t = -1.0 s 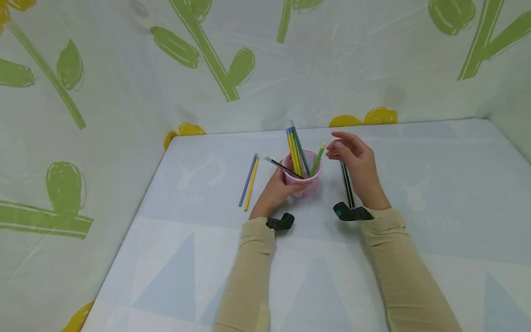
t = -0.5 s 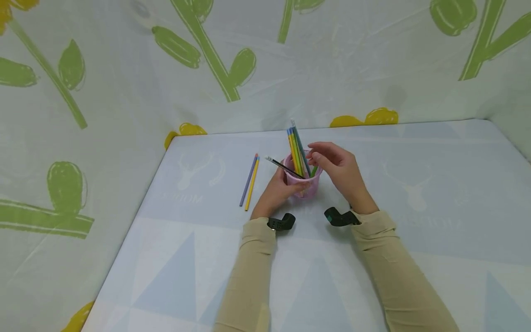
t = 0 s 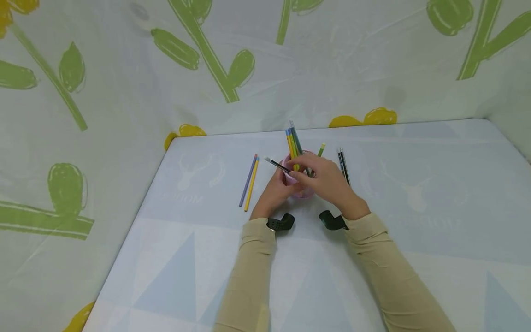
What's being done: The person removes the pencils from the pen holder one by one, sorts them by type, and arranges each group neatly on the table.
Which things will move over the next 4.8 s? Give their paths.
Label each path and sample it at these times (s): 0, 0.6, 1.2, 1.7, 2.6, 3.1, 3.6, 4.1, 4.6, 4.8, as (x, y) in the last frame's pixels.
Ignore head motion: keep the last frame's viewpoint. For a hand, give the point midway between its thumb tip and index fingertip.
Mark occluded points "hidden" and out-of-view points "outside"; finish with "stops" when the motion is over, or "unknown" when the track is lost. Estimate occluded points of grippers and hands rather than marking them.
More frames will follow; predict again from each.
black pencil with white eraser: (282, 168) (293, 168) (332, 141) (364, 133) (362, 163) (355, 172) (352, 175) (349, 170) stops
right hand: (289, 170) (293, 173) (331, 138) (365, 126) (360, 147) (355, 158) (350, 163) (349, 160) (335, 151) (325, 153)

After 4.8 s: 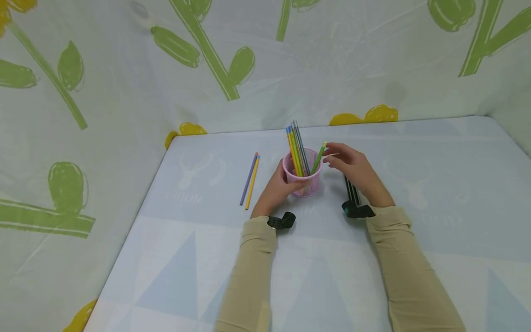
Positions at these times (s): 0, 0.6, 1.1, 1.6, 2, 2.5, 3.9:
yellow pencil with blue eraser: (293, 153) (293, 153) (293, 153) (293, 153) (293, 153) (296, 153) (260, 145)
left hand: (300, 166) (299, 167) (299, 167) (300, 171) (293, 158) (297, 153) (256, 133)
right hand: (326, 151) (307, 161) (306, 161) (300, 167) stops

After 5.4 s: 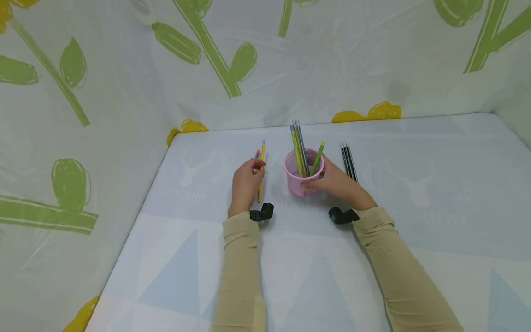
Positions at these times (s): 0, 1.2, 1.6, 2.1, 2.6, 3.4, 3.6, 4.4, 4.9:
left hand: (263, 167) (263, 168) (263, 160) (273, 154) (290, 155) (300, 160) stops

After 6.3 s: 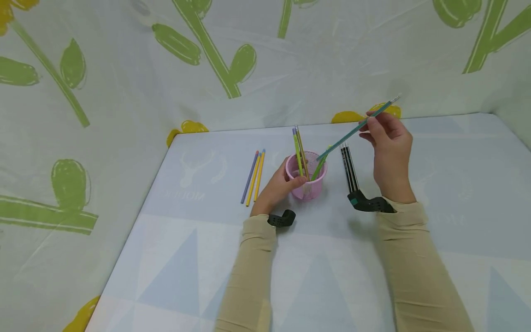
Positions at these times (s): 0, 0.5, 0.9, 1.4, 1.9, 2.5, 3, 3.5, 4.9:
teal pencil: (358, 127) (387, 132) (368, 154) (363, 166) (357, 172) (352, 163) stops
left hand: (302, 166) (303, 166) (303, 166) (303, 166) (304, 166) (303, 165) (302, 165) (302, 164) (300, 155)
right hand: (369, 116) (395, 113) (368, 134) (363, 153) (357, 159) (353, 148) (330, 148) (310, 160) (305, 164)

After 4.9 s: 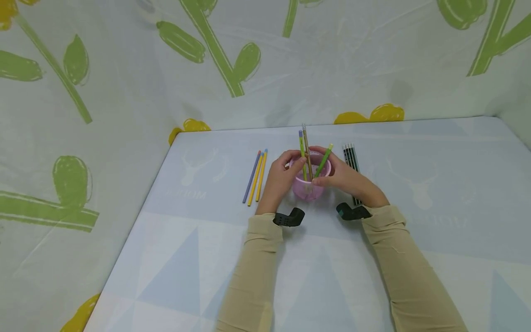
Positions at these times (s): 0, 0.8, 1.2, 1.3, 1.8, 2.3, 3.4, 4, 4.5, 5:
lime pencil with purple eraser: (303, 155) (271, 149) (262, 152) (265, 155) (266, 165) (262, 168) hidden hidden (262, 176) (262, 176)
left hand: (304, 155) (264, 139) (258, 141) (262, 144) (264, 155) (262, 166) (267, 161) (284, 154) (296, 158) (295, 160)

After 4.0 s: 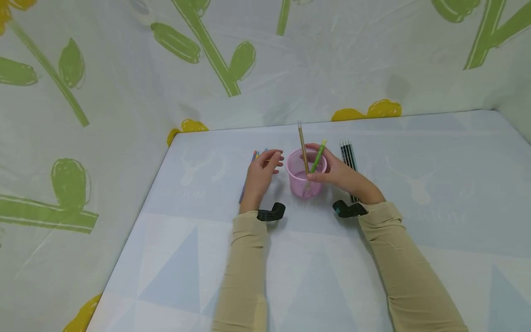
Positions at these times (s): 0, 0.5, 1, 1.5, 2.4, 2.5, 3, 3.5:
natural wood pencil: (304, 149) (304, 149) (304, 149) (301, 153) (325, 142) (331, 138) (377, 122) (369, 139)
left hand: (280, 152) (292, 156) (291, 158) (295, 163) stops
right hand: (304, 160) (304, 157) (302, 154) (298, 157) (323, 138) (328, 135) (378, 115) (372, 126)

